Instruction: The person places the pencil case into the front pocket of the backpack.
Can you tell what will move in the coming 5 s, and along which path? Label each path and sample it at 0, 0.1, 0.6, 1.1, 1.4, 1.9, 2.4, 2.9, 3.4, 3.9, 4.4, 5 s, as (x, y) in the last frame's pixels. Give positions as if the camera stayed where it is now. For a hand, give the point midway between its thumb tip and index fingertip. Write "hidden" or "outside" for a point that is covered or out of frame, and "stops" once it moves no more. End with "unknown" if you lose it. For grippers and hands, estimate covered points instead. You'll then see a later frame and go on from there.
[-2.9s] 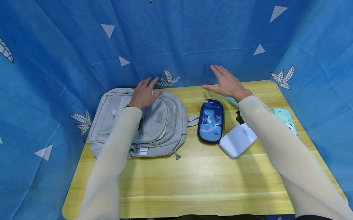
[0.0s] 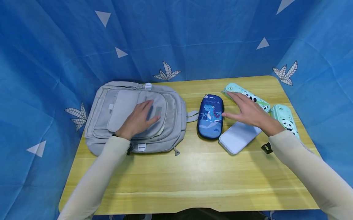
left hand: (158, 108) (158, 109) (159, 114) (159, 117) (159, 118) (161, 121) (162, 123) stops
right hand: (225, 103) (226, 105) (229, 111) (231, 115) (232, 117) (233, 120) (234, 122) (235, 124) stops

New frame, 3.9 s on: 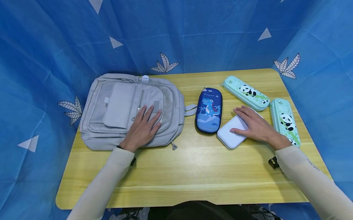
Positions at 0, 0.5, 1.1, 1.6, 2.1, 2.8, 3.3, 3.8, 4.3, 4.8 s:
left hand: (161, 117) (162, 118) (162, 117) (159, 113) (160, 115) (162, 119) (159, 118) (157, 116) (153, 113) (146, 108)

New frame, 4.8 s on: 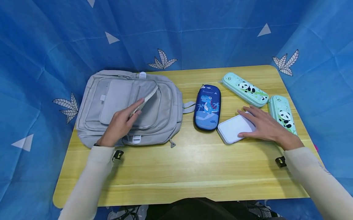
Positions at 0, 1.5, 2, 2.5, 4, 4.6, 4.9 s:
pale lavender pencil case: (240, 128) (242, 130) (243, 130) (245, 126) (236, 109) (227, 107) (225, 107)
left hand: (144, 106) (119, 93) (115, 92) (114, 92) (107, 90) stops
right hand: (239, 122) (249, 127) (250, 128) (254, 126) (246, 111) (237, 109) (235, 109)

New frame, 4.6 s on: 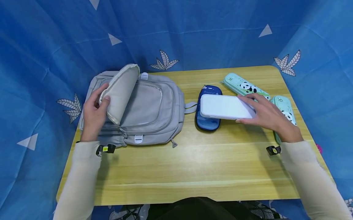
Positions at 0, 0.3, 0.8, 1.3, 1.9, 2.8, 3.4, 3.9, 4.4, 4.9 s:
pale lavender pencil case: (228, 107) (227, 107) (225, 108) (219, 107) (208, 105) (197, 103) (192, 101) (188, 101) (181, 102) (175, 105)
right hand: (238, 109) (237, 109) (234, 110) (230, 109) (219, 106) (208, 104) (203, 103) (199, 103) (193, 104) (187, 105)

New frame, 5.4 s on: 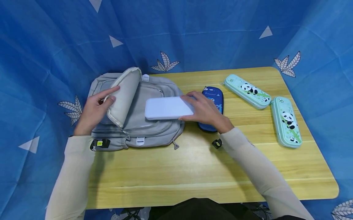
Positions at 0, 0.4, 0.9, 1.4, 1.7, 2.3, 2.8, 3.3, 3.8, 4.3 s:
pale lavender pencil case: (170, 108) (167, 109) (163, 109) (160, 109) (158, 109) (153, 111) (148, 113) (146, 113) stops
right hand: (182, 108) (179, 108) (175, 108) (172, 109) (170, 109) (165, 110) (159, 112) (156, 111) stops

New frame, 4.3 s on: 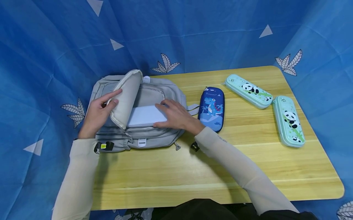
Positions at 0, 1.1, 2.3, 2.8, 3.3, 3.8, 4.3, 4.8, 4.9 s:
pale lavender pencil case: (146, 116) (149, 116) (146, 115) (144, 115) (142, 116) (140, 115) stops
right hand: (156, 115) (163, 115) (158, 116) (155, 116) (152, 117) (148, 117) (145, 117) (148, 117) (149, 116)

